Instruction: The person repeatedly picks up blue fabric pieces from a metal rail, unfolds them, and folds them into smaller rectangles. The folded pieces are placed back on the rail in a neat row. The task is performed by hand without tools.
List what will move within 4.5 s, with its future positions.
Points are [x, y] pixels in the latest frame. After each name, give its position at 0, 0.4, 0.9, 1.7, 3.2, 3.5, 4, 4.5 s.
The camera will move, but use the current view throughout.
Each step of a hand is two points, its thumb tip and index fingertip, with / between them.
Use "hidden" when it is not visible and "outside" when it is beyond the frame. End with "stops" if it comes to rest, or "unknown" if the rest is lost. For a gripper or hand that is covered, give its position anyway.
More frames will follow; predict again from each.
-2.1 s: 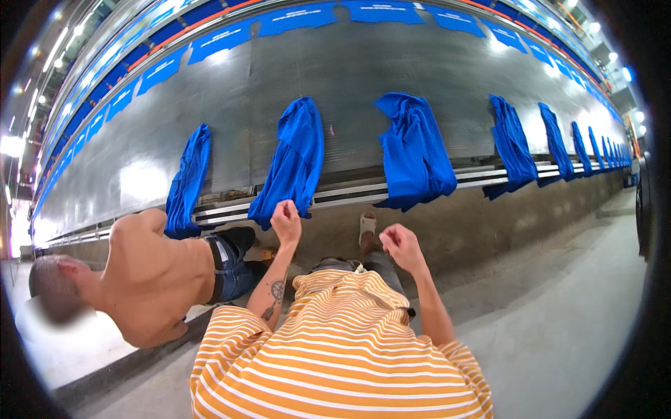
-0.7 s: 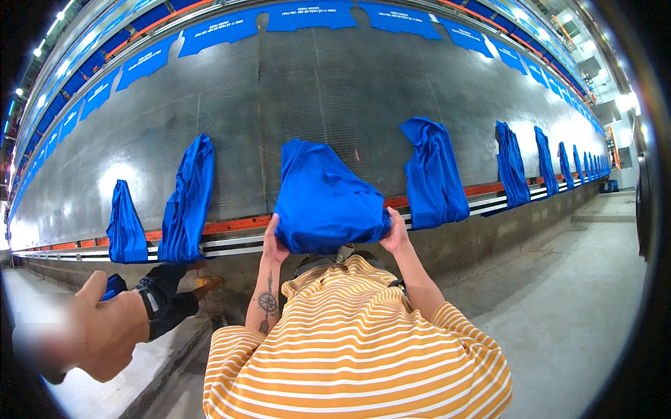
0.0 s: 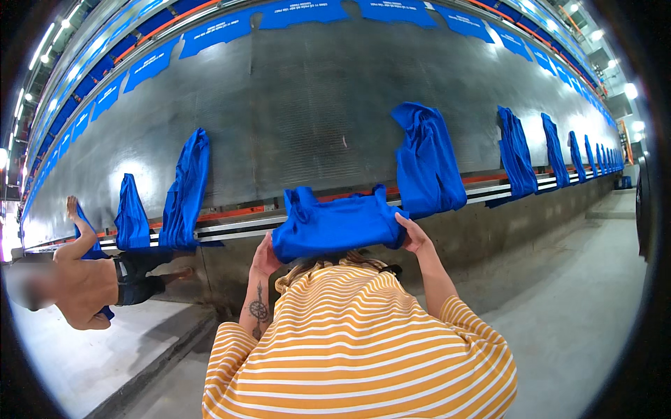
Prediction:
blue fabric shirt panel: [338, 225] [343, 219] [341, 219] [314, 176] [316, 153] [317, 156] stops
left hand: [269, 229]/[288, 228] [286, 227]/[290, 226] [288, 235]/[292, 236] [240, 167]/[246, 167] [260, 162]/[257, 153] [258, 168]/[254, 156] stops
right hand: [394, 213]/[385, 212] [397, 220]/[392, 218] [391, 212]/[388, 218] [392, 143]/[391, 149] [379, 139]/[378, 134] [382, 144]/[382, 139] [384, 150]/[384, 142] [384, 152]/[384, 144]

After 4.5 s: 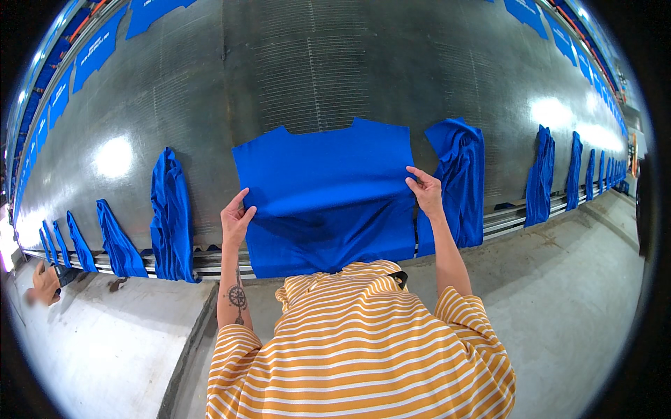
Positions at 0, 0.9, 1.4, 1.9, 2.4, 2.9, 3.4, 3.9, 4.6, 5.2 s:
left hand: [255, 207]/[247, 188] [255, 209]/[248, 190] [256, 211]/[250, 192] [257, 211]/[250, 191] [257, 210]/[251, 190] [257, 208]/[250, 190] [256, 208]/[248, 189] [256, 210]/[250, 194] [313, 170]/[303, 144] [286, 159]/[262, 138]
right hand: [407, 179]/[408, 168] [406, 181]/[407, 170] [407, 182]/[408, 171] [407, 182]/[408, 171] [407, 182]/[408, 171] [405, 182]/[407, 170] [405, 183]/[406, 170] [408, 182]/[411, 170] [329, 171]/[331, 141] [364, 151]/[381, 123]

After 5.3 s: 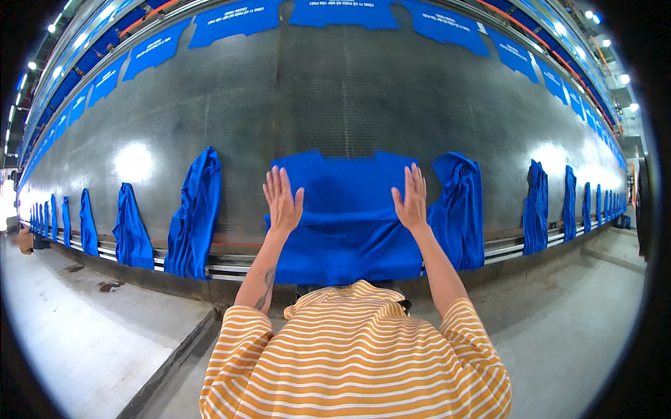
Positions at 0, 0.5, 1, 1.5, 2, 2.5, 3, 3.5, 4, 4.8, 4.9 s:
blue fabric shirt panel: [346, 217] [343, 209] [350, 244] [355, 256] [348, 215] [346, 198] [353, 200] stops
blue fabric shirt panel: [457, 209] [457, 209] [457, 209] [457, 209] [457, 209] [457, 209] [451, 214] [476, 236] [478, 266] [494, 215] [494, 208]
left hand: [301, 189]/[282, 170] [282, 269]/[280, 264] [264, 302]/[268, 302] [261, 298]/[266, 299] [300, 247]/[296, 244] [280, 237]/[278, 241] [415, 241]/[401, 246] [434, 236]/[433, 234] [429, 266]/[431, 264] [436, 177]/[438, 177] [436, 171]/[437, 166]
right hand: [397, 189]/[409, 169] [396, 266]/[397, 264] [415, 295]/[415, 305] [425, 298]/[426, 304] [389, 246]/[395, 243] [412, 239]/[417, 242] [460, 223]/[463, 222] [511, 224]/[499, 221] [507, 258]/[501, 260] [531, 177]/[527, 177] [528, 172]/[525, 172]

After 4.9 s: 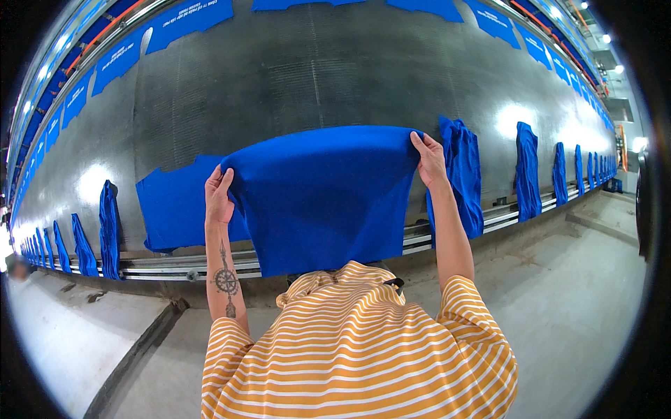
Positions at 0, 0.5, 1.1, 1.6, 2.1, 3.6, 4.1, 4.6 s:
left hand: [231, 169]/[234, 163] [252, 184]/[248, 174] [258, 191]/[254, 178] [261, 192]/[253, 176] [263, 203]/[254, 184] [265, 212]/[256, 193] stops
right hand: [412, 134]/[408, 135] [392, 153]/[390, 150] [385, 163]/[383, 156] [395, 160]/[394, 152] [399, 174]/[399, 160] [399, 181]/[400, 166] stops

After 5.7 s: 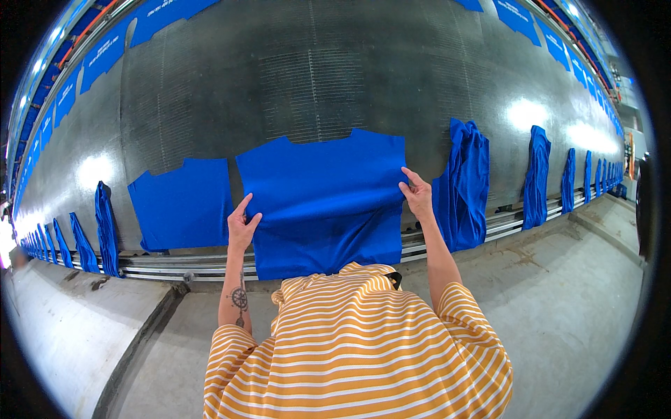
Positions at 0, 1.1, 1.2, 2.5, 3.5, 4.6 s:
blue fabric shirt panel: [326, 203] [325, 208] [325, 208] [325, 208] [333, 247] [328, 191]
left hand: [260, 215]/[251, 194] [275, 196]/[269, 181] [285, 193]/[280, 176] [257, 266]/[260, 266] [263, 297]/[267, 298] [281, 233]/[274, 230]
right hand: [401, 184]/[403, 168] [367, 178]/[367, 164] [357, 179]/[356, 163] [402, 253]/[401, 257] [414, 280]/[411, 290] [378, 227]/[386, 223]

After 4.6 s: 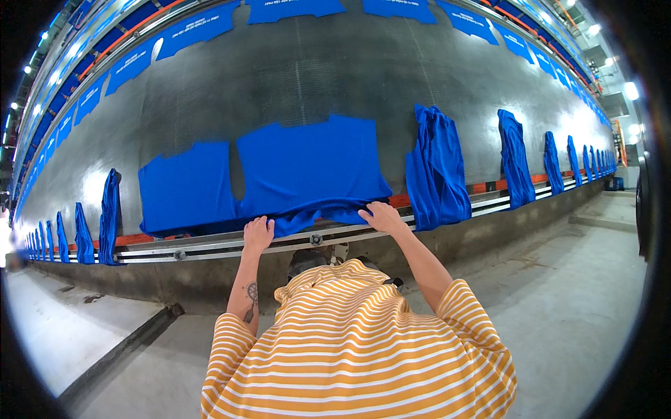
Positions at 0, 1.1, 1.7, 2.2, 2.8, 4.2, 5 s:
blue fabric shirt panel: [437, 170] [437, 170] [437, 170] [437, 170] [436, 170] [472, 184] [442, 159]
left hand: [271, 222]/[265, 221] [244, 216]/[242, 218] [241, 213]/[240, 215] [239, 212]/[232, 212] [400, 187]/[398, 189] [404, 174]/[408, 179] [384, 150]/[375, 141]
right hand: [362, 211]/[371, 210] [395, 192]/[399, 191] [397, 192]/[400, 191] [442, 201]/[445, 197] [470, 163]/[464, 166] [508, 165]/[504, 168] [473, 140]/[470, 141]

